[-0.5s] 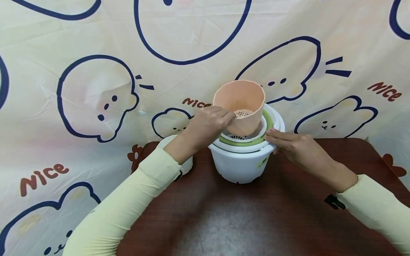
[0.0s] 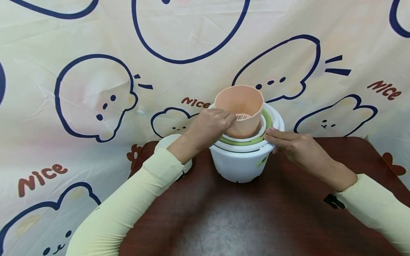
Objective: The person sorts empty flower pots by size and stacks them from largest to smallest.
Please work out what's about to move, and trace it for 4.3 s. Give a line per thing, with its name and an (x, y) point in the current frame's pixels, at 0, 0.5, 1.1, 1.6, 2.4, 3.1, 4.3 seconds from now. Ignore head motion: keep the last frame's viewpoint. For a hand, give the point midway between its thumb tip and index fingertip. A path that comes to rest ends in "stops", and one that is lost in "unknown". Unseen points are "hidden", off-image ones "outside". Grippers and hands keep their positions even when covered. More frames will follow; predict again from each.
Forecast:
small peach flower pot: (240, 112) (241, 115) (240, 118) (239, 121) stops
left hand: (226, 119) (230, 122) (229, 128) (228, 132) (230, 138) (199, 118) (164, 167)

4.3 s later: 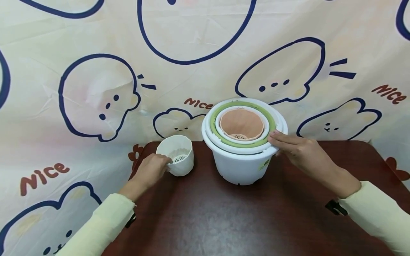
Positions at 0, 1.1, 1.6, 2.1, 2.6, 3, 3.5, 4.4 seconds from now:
small white faceted flower pot: (176, 155) (168, 153) (158, 142) (156, 136) (154, 122) (153, 114) (158, 107) (161, 99)
left hand: (166, 168) (165, 165) (157, 153) (155, 147) (152, 135) (151, 130) (153, 126) (156, 119)

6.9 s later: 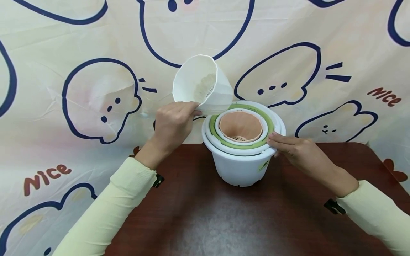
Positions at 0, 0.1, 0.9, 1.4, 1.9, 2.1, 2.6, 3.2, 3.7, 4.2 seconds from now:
small white faceted flower pot: (202, 85) (206, 84) (224, 88) (232, 94) (235, 103) (235, 108) (239, 112) (240, 116) (242, 119) (242, 120)
left hand: (197, 107) (199, 107) (217, 108) (224, 110) (225, 116) (226, 118) (231, 122) (235, 126) (239, 130) (241, 132)

